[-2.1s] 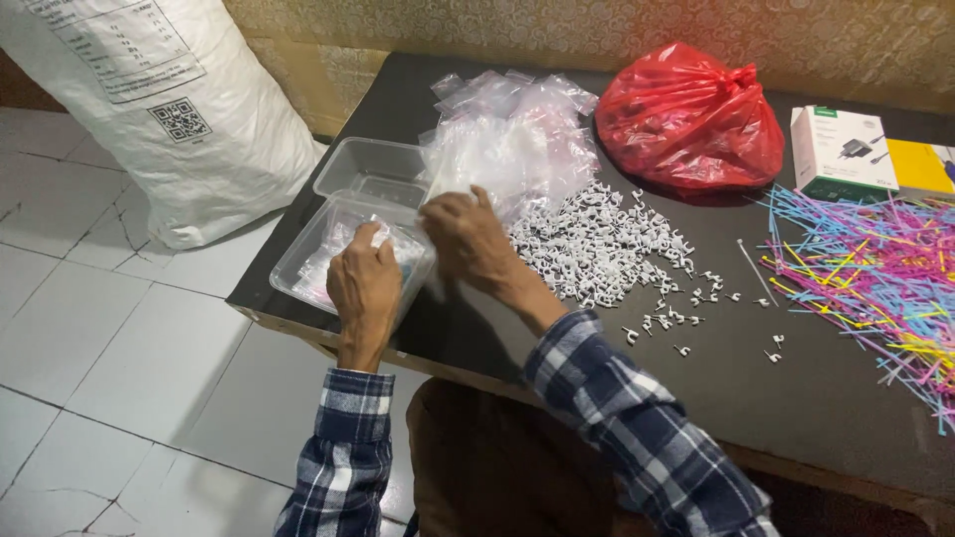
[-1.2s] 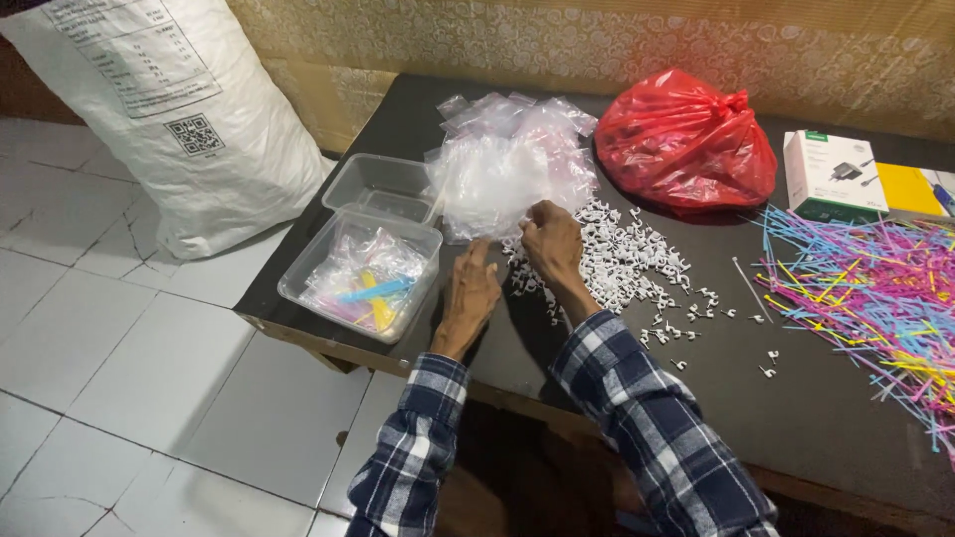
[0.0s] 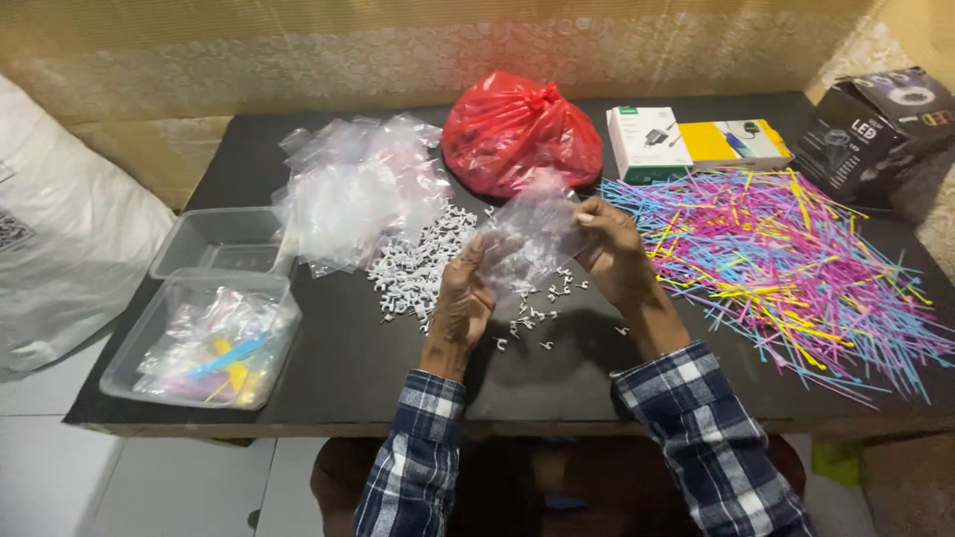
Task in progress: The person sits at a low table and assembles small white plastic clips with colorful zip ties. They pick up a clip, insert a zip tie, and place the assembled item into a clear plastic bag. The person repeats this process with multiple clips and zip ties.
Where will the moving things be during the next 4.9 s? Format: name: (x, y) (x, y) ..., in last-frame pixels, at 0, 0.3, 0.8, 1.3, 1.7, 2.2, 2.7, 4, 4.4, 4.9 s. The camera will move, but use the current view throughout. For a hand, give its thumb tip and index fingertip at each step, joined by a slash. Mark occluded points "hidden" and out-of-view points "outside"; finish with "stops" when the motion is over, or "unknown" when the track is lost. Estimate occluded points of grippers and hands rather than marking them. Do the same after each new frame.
clear plastic zip bag: (530, 239) (542, 241) (517, 246) (525, 233) (523, 236) (522, 242) (521, 229) (542, 251) (550, 259) (559, 267)
left hand: (479, 236)/(501, 230) (506, 255)/(514, 256) (517, 244)/(510, 250) (519, 252)/(526, 238) (513, 254)/(523, 247) (528, 268)/(532, 263) (521, 251)/(526, 246) (541, 300)/(550, 293) (546, 309)/(556, 292) (538, 306)/(549, 302)
right hand: (584, 216)/(578, 218) (589, 214)/(585, 216) (547, 250)/(550, 242) (526, 269)/(530, 246) (543, 255)/(544, 248) (543, 253)/(547, 244) (561, 256)/(541, 256) (562, 296)/(558, 274) (562, 305)/(565, 282) (579, 303)/(581, 282)

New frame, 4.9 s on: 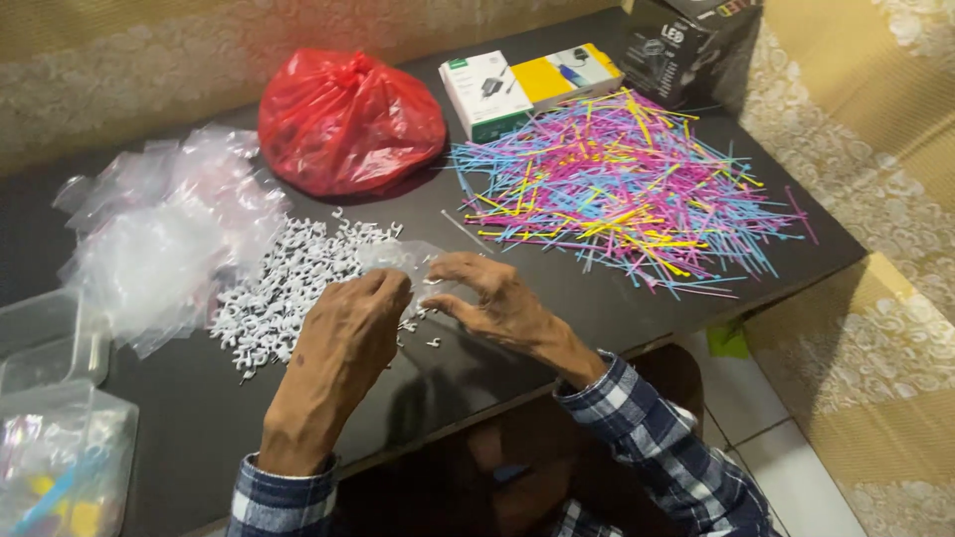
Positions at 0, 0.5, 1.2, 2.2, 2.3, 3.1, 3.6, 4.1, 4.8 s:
clear plastic zip bag: (400, 265) (418, 265) (433, 263) (435, 268) (437, 268) (433, 265) (433, 265) (424, 262) (419, 261)
small bunch of yellow zip ties: hidden hidden (615, 226) hidden hidden (598, 166) (608, 163) (555, 187) (436, 258)
left hand: (391, 315)/(400, 306) (395, 309)/(406, 293) (422, 286)/(418, 300) (422, 297)/(425, 295) (421, 301)/(424, 296) (415, 295)/(427, 280) (418, 295)/(422, 288) (405, 296)/(413, 282) (408, 308)/(421, 284)
right hand: (430, 299)/(426, 276) (475, 287)/(464, 261) (639, 238)/(625, 216) (599, 209)/(589, 200) (597, 217)/(591, 210) (596, 176)/(591, 167) (597, 152)/(600, 150) (521, 209)/(523, 200) (440, 256)/(434, 252)

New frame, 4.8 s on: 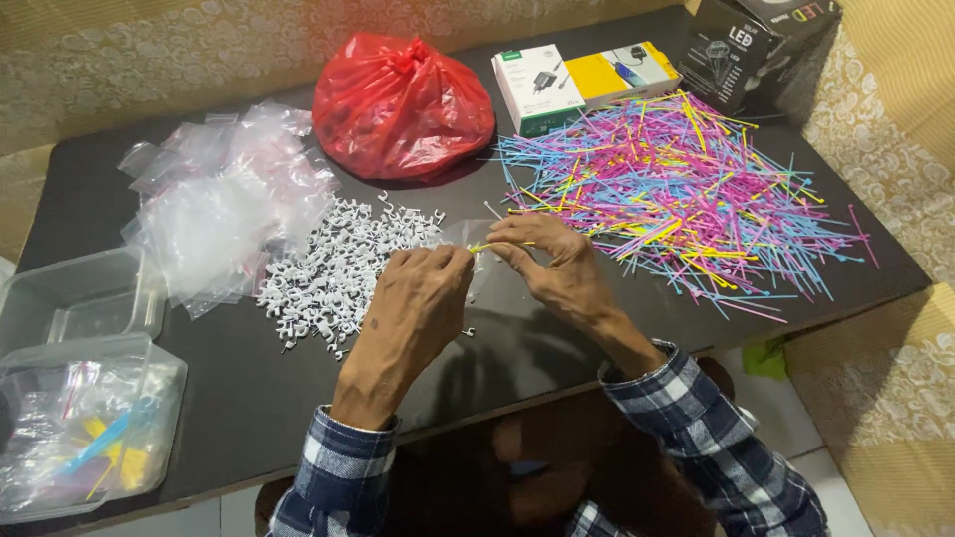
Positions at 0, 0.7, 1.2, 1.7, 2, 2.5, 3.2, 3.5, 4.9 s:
clear plastic zip bag: (469, 248) (478, 255) (489, 263) (487, 259) stops
small bunch of yellow zip ties: (489, 246) (486, 257) (493, 266) (489, 259) stops
left hand: (454, 293)/(469, 271) (462, 298)/(474, 285) (476, 287)/(480, 284) stops
right hand: (494, 245)/(488, 240) (501, 270)/(486, 262) (649, 234)/(649, 232) (652, 225)/(632, 220) (649, 233)/(641, 227) (661, 223)/(645, 218) (639, 258)/(628, 248) (632, 246)/(630, 239) (583, 269)/(574, 254)

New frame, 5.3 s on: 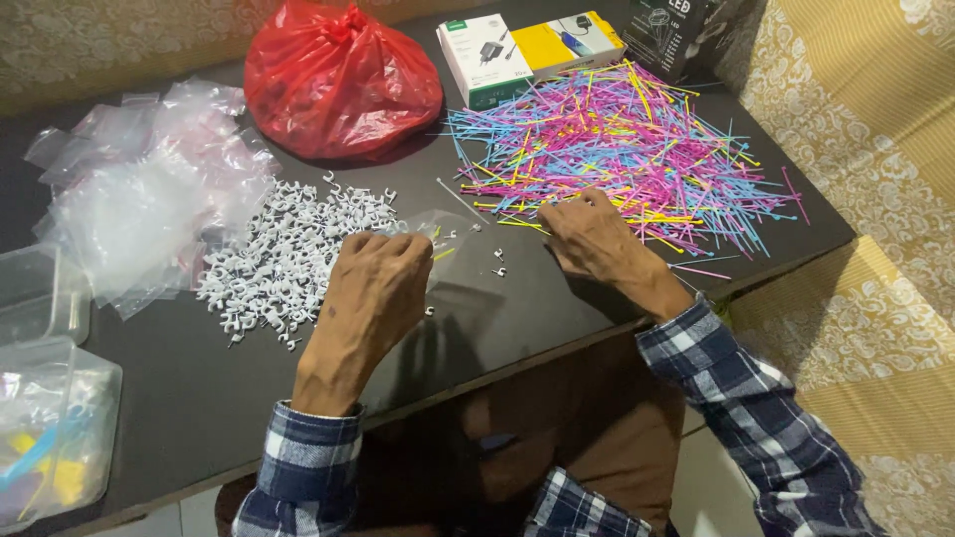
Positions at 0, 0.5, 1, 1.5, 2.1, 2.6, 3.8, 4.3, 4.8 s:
clear plastic zip bag: (436, 242) (429, 243) (424, 236) (418, 235) (410, 234) (403, 238) stops
small bunch of yellow zip ties: (440, 248) (436, 251) (429, 246) (423, 242) (415, 245) hidden hidden hidden hidden
small bunch of yellow zip ties: (522, 224) (510, 224) (509, 225) (513, 227) (501, 181) (407, 213) (463, 196) (406, 232) (407, 237)
left hand: (421, 268)/(425, 262) (421, 269)/(425, 264) (411, 269)/(419, 258) (407, 263)/(416, 253) (392, 269)/(403, 255) (392, 273)/(404, 256) (384, 253)/(384, 253) (380, 256)/(377, 254) (390, 248)/(389, 251)
right hand: (546, 238)/(548, 221) (524, 245)/(527, 221) (519, 240)/(530, 224) (526, 242)/(526, 223) (498, 179)/(504, 168) (413, 215)/(413, 202) (508, 155)/(513, 152) (460, 195)/(453, 163) (413, 260)/(422, 230)

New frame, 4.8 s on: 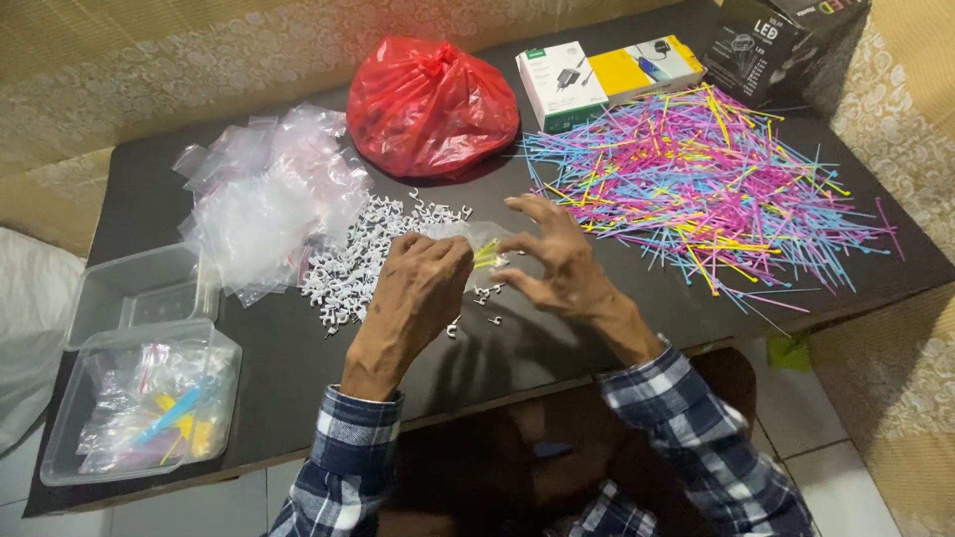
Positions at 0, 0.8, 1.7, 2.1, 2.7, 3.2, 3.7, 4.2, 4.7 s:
clear plastic zip bag: (476, 252) (517, 264) (540, 260) (531, 261) (528, 262) (522, 264) (517, 263) (503, 260) (492, 261)
small bunch of yellow zip ties: (485, 255) (525, 272) (546, 266) (537, 269) (536, 270) (529, 271) (521, 270) (511, 266) (501, 270)
small bunch of yellow zip ties: hidden hidden (672, 226) (700, 198) (709, 189) (634, 248) (626, 257) (592, 245) (504, 267)
left hand: (469, 264)/(468, 266) (494, 272)/(498, 280) (512, 268)/(520, 274) (504, 269)/(509, 279) (498, 271)/(507, 282) (507, 279)/(507, 279) (501, 276)/(496, 278) (489, 276)/(488, 278) (488, 276)/(486, 274)
right hand: (489, 276)/(499, 249) (718, 250)/(712, 235) (692, 232)/(676, 222) (718, 212)/(712, 203) (701, 208)/(696, 209) (628, 266)/(623, 259) (612, 270)/(612, 265) (564, 257)/(567, 249) (511, 251)/(503, 237)

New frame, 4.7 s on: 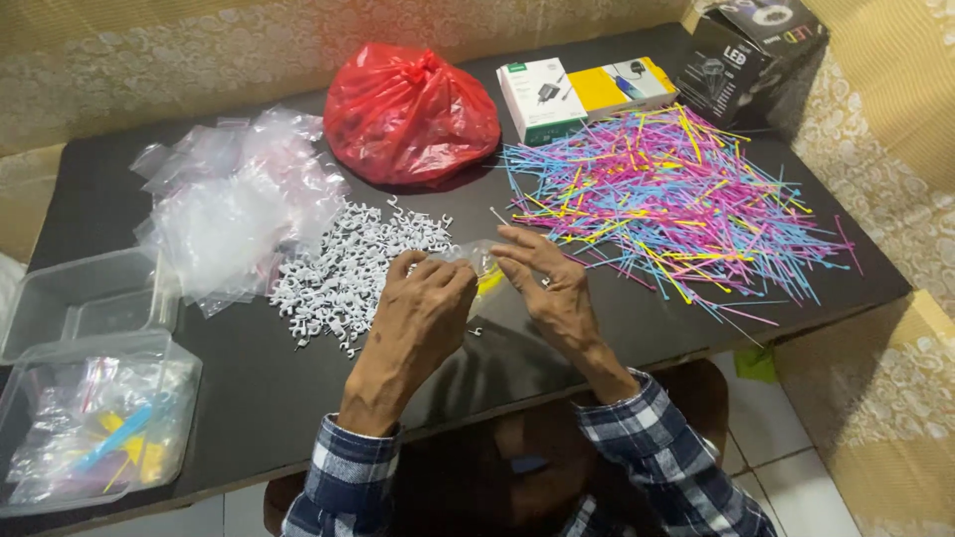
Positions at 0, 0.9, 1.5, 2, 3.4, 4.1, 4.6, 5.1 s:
clear plastic zip bag: (477, 273) (504, 276) (495, 270) (481, 272) stops
small bunch of yellow zip ties: (486, 282) (507, 286) (501, 273) (486, 280) stops
small bunch of yellow zip ties: (491, 279) (511, 284) (505, 270) (488, 279) stops
single yellow zip tie: hidden hidden (688, 198) (497, 257) hidden hidden hidden hidden
right hand: (498, 263)/(490, 249) (646, 247)/(651, 252) (677, 197)/(677, 194) (500, 266)/(500, 245) (681, 238)/(669, 227) (695, 247)/(692, 236) (695, 236)/(689, 233) (686, 234)/(683, 229)

